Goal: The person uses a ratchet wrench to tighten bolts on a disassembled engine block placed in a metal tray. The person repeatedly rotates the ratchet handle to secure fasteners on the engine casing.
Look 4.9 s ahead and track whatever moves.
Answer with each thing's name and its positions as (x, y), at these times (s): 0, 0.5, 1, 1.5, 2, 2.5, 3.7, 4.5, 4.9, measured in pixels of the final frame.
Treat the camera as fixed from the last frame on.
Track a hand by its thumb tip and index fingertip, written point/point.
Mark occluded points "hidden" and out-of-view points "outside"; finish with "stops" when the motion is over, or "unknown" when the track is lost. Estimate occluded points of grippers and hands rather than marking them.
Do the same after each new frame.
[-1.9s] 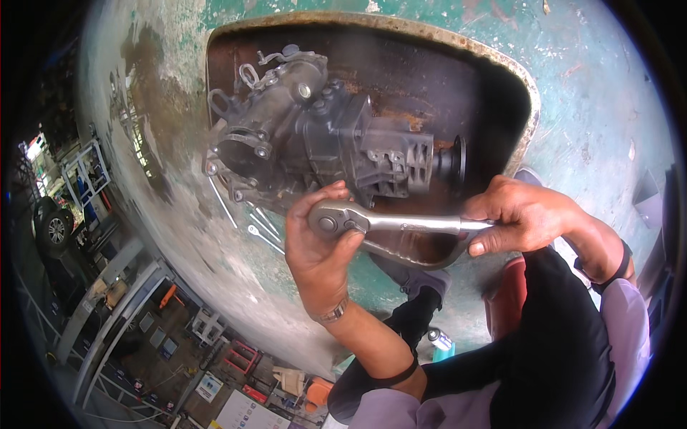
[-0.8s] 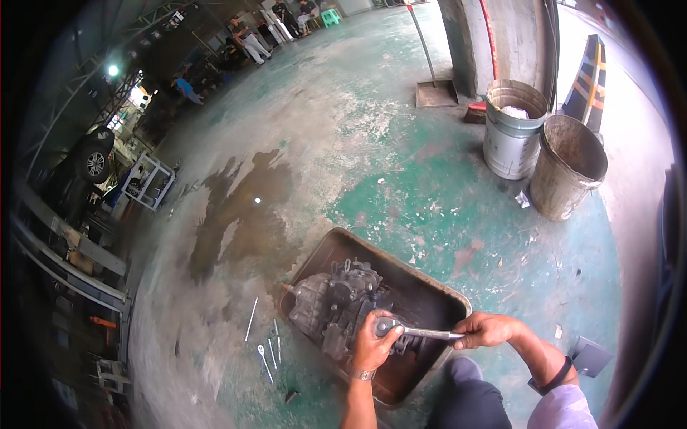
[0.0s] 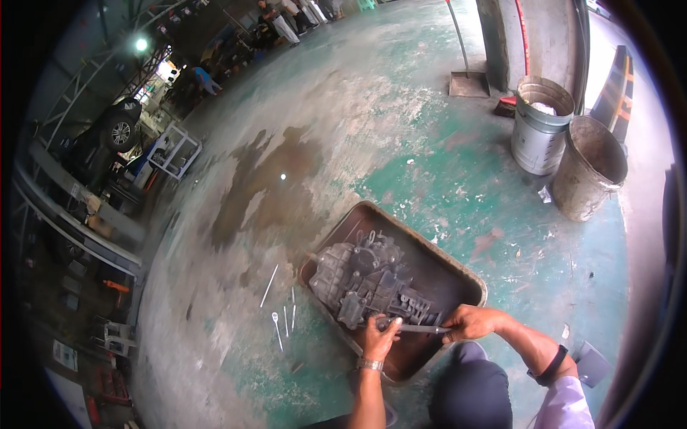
long chrome ratchet wrench: (419, 328) (371, 350) (374, 350) (366, 341) (367, 334) (384, 313) (365, 344) (369, 298) (351, 274)
left hand: (400, 320)/(388, 316) (349, 328)/(343, 325) (355, 317)/(353, 316) (340, 308)/(337, 311) (345, 301)/(344, 301) (335, 295)/(338, 301) (344, 292)/(343, 299) (327, 283)/(331, 292) (332, 285)/(337, 291)
right hand: (445, 342)/(444, 337) (400, 368)/(399, 361) (395, 375)/(398, 368) (388, 362)/(389, 355) (386, 360)/(386, 353) (401, 311)/(396, 298) (380, 370)/(381, 367) (404, 284)/(402, 278) (368, 246)/(369, 243)

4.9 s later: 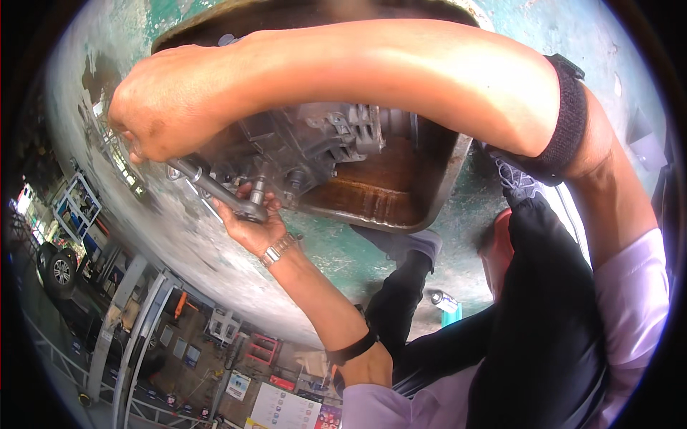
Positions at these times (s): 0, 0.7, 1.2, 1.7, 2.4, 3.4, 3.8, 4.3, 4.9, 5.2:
long chrome ratchet wrench: (202, 179) (323, 222) (321, 227) (223, 166) (322, 203) (245, 156) (324, 217) (281, 156) (327, 198) (257, 145)
left hand: (209, 203)/(229, 186) (222, 183)/(244, 186) (219, 186)/(243, 188) (215, 200)/(236, 186) (218, 196)/(246, 184) (210, 197)/(249, 184) (215, 186)/(244, 184) (246, 218)/(250, 190) (244, 221)/(251, 191) (239, 218)/(250, 189)
right hand: (143, 159)/(151, 136) (394, 241)/(397, 225) (384, 254)/(382, 235) (186, 120)/(214, 93) (381, 210)/(386, 192) (261, 117)/(249, 99) (377, 235)/(386, 220) (300, 131)/(295, 108) (379, 206)/(383, 188) (282, 114)/(295, 105)

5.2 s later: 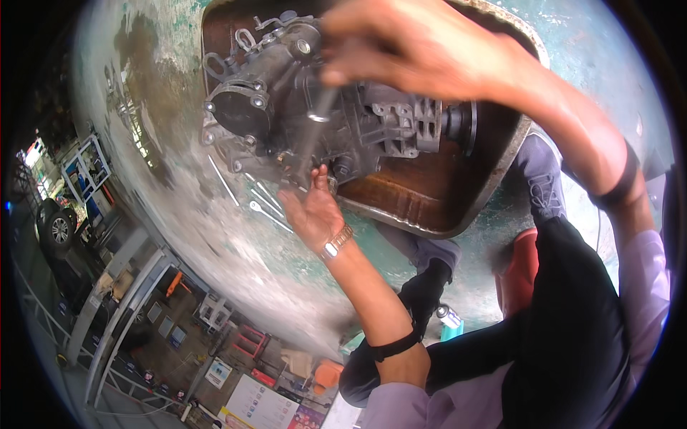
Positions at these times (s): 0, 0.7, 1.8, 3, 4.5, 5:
long chrome ratchet wrench: (317, 120) (335, 144) (302, 118) (238, 120) (359, 158) (333, 126)
right hand: (371, 87)/(382, 84) (378, 124)/(388, 109) (336, 75)/(340, 63) (180, 64)/(190, 46) (404, 139)/(408, 120) (350, 80)/(368, 77)

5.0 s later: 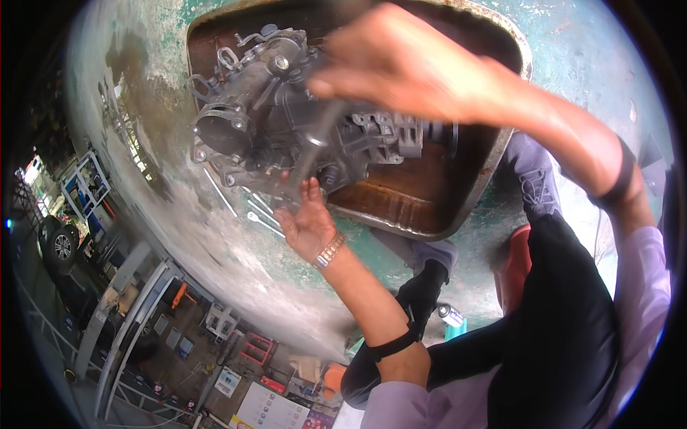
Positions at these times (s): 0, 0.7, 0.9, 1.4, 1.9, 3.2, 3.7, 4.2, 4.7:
long chrome ratchet wrench: (316, 139) (364, 216) (321, 164) (318, 141) (347, 218) (292, 207) (283, 202) (299, 199) (241, 184)
left hand: (272, 216)/(273, 183) (259, 214)/(273, 185) (263, 216)/(277, 186) (261, 218)/(278, 185) (261, 212)/(281, 180) (281, 209)/(278, 197) (285, 199)/(267, 191) (290, 186)/(294, 188) (268, 180)/(269, 184)
right hand: (321, 97)/(342, 90) (418, 237)/(425, 221) (345, 128)/(353, 109) (344, 90)/(361, 86) (388, 242)/(394, 228) (338, 195)/(334, 180) (284, 211)/(300, 198) (307, 210)/(311, 196) (298, 215)/(302, 194)

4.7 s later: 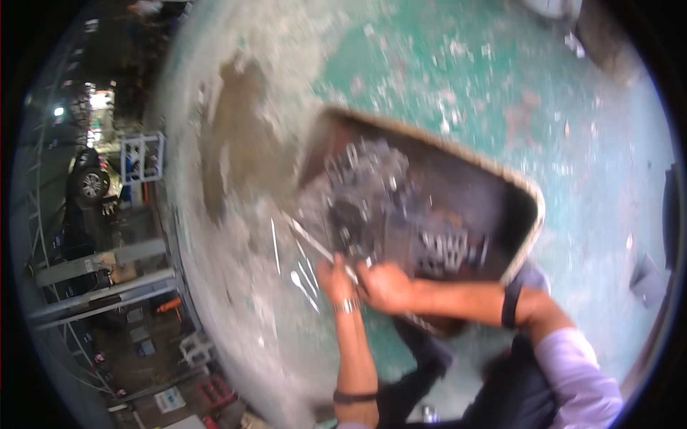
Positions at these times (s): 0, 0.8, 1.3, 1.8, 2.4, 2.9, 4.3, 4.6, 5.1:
long chrome ratchet wrench: (320, 249) (379, 233) (415, 275) (398, 302) (366, 277) (311, 271) (312, 235) (394, 241) (421, 296)
left hand: (339, 255)/(337, 258) (371, 257)/(364, 246) (382, 279)/(357, 258) (372, 274)/(362, 272) (362, 283)/(358, 266) (374, 272)/(374, 258) (365, 264)/(347, 262) (395, 298)/(372, 280) (382, 302)/(365, 280)
right hand: (357, 288)/(364, 275) (399, 218)/(396, 190) (448, 280)/(447, 266) (418, 321)/(428, 316) (363, 313)/(360, 311) (331, 268)/(331, 255) (321, 264)/(318, 244) (378, 223)/(377, 201) (466, 297)/(460, 297)

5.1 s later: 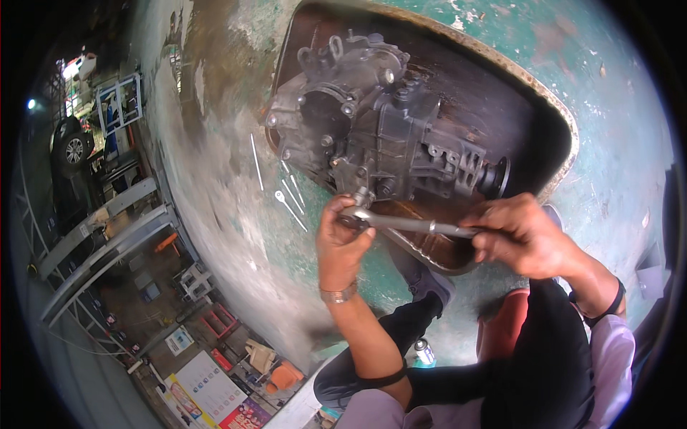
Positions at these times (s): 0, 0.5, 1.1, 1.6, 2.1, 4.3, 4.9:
long chrome ratchet wrench: (424, 226) (411, 214) (385, 162) (397, 225) (400, 222) (400, 187) (408, 182)
left hand: (374, 229)/(353, 200) (356, 197)/(343, 180) (330, 179)/(340, 177) (356, 188)/(347, 173) (351, 193)/(345, 177) (327, 192)/(341, 181) (324, 181)/(333, 175)
right hand: (485, 238)/(477, 237) (460, 238)/(473, 238) (425, 147)/(423, 136) (427, 250)/(428, 245) (418, 241)/(428, 236) (450, 190)/(452, 177) (444, 181)/(453, 172)

